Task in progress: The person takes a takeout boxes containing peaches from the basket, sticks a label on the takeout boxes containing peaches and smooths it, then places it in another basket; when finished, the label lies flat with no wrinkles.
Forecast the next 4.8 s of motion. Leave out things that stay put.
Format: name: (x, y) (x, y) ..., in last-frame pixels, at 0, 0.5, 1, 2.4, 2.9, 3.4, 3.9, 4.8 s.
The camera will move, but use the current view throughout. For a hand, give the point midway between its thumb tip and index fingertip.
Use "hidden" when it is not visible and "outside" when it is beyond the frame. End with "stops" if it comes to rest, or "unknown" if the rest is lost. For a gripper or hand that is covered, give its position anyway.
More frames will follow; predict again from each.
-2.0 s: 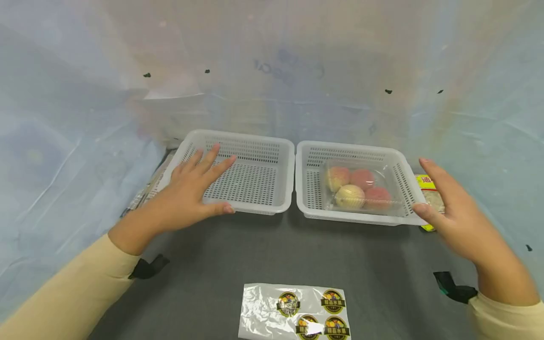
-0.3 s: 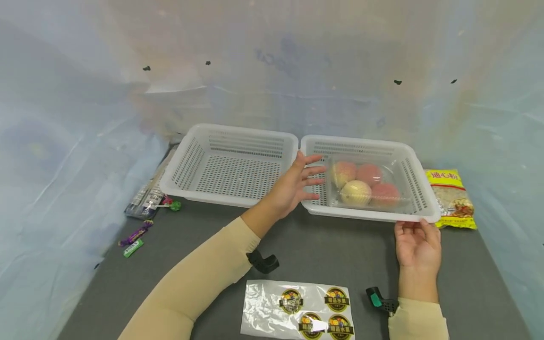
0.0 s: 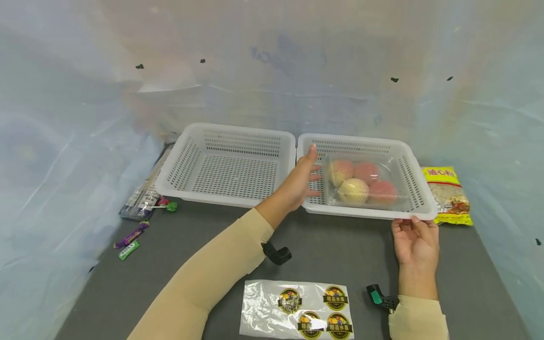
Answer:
clear plastic box of peaches: (365, 181) (365, 181) (365, 181) (367, 181) (368, 175) (373, 175) (358, 216) (299, 262)
left hand: (313, 149) (313, 147) (319, 154) (333, 169) (332, 163) (326, 165) (306, 196) (261, 242)

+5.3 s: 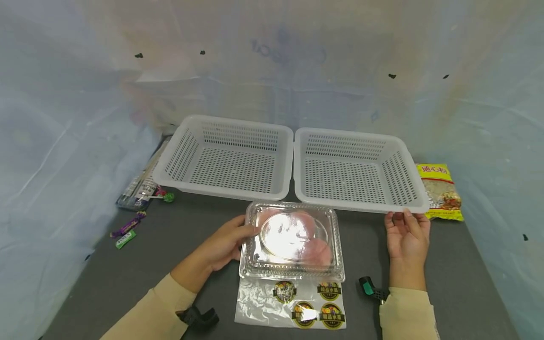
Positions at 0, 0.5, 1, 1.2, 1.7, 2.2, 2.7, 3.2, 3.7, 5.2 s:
white backing sheet of labels: (290, 300) (290, 300) (290, 300) (290, 300) (290, 300) (291, 309) (295, 310) (315, 297) (312, 235) (307, 184)
round black and gold label: (284, 291) (284, 291) (284, 291) (284, 291) (284, 291) (285, 300) (289, 297) (303, 291) (302, 226) (293, 174)
left hand: (255, 225) (253, 218) (250, 219) (246, 216) (221, 192) (218, 179) (218, 174) (219, 172) (220, 170) (266, 172)
right hand: (409, 209) (409, 209) (406, 213) (396, 217) (348, 260) (330, 304) (338, 304) (360, 280) (365, 235) (348, 190)

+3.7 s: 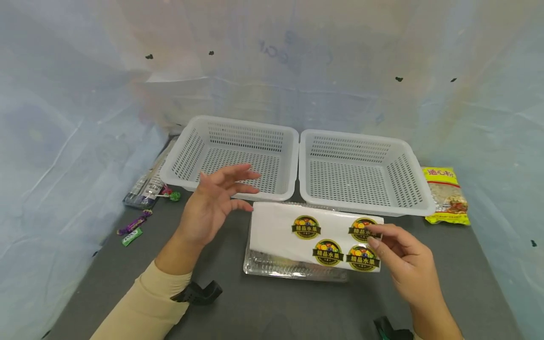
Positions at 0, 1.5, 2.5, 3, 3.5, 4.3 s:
white backing sheet of labels: (316, 236) (312, 185) (300, 191) (300, 193) (303, 199) (307, 310)
round black and gold label: (306, 227) (299, 175) (286, 183) (287, 186) (260, 176) (263, 181)
left hand: (227, 170) (271, 173) (273, 186) (271, 187) (248, 174) (251, 179)
right hand: (369, 236) (353, 192) (340, 199) (345, 195) (350, 204) (351, 289)

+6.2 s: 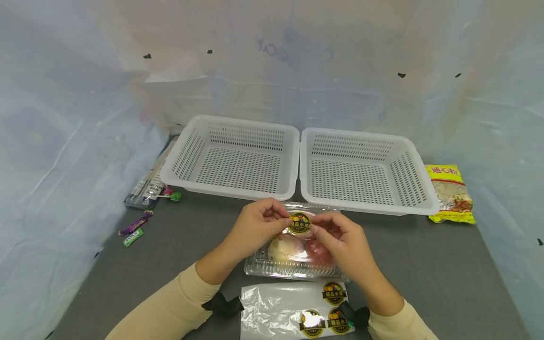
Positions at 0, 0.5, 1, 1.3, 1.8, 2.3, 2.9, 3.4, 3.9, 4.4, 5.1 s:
left hand: (287, 222) (290, 226) (292, 230) (294, 230) (294, 228) (293, 227) (297, 241) (297, 256) (293, 258) (282, 249) (180, 192)
right hand: (308, 227) (310, 228) (310, 230) (309, 231) (310, 230) (310, 231) (307, 240) (305, 246) (309, 247) (322, 245) (334, 235)

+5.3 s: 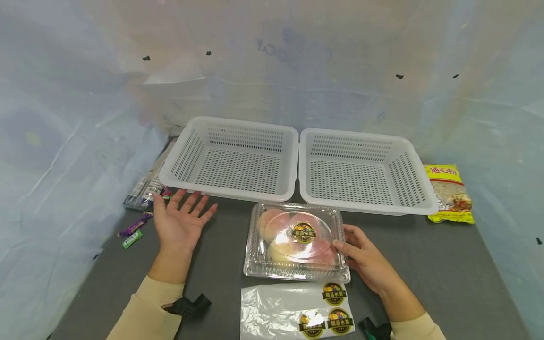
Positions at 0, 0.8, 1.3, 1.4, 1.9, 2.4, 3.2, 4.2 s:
clear plastic box of peaches: (297, 242) (294, 243) (293, 247) (294, 249) (290, 240) (288, 195) (267, 161) (238, 164)
round black and gold label: (303, 233) (299, 233) (299, 238) (298, 240) (301, 231) (303, 186) (269, 150) (237, 155)
left hand: (166, 190) (161, 184) (176, 180) stops
right hand: (334, 235) (334, 235) (329, 239) (329, 239) (334, 230) (335, 192) (300, 156) (263, 150)

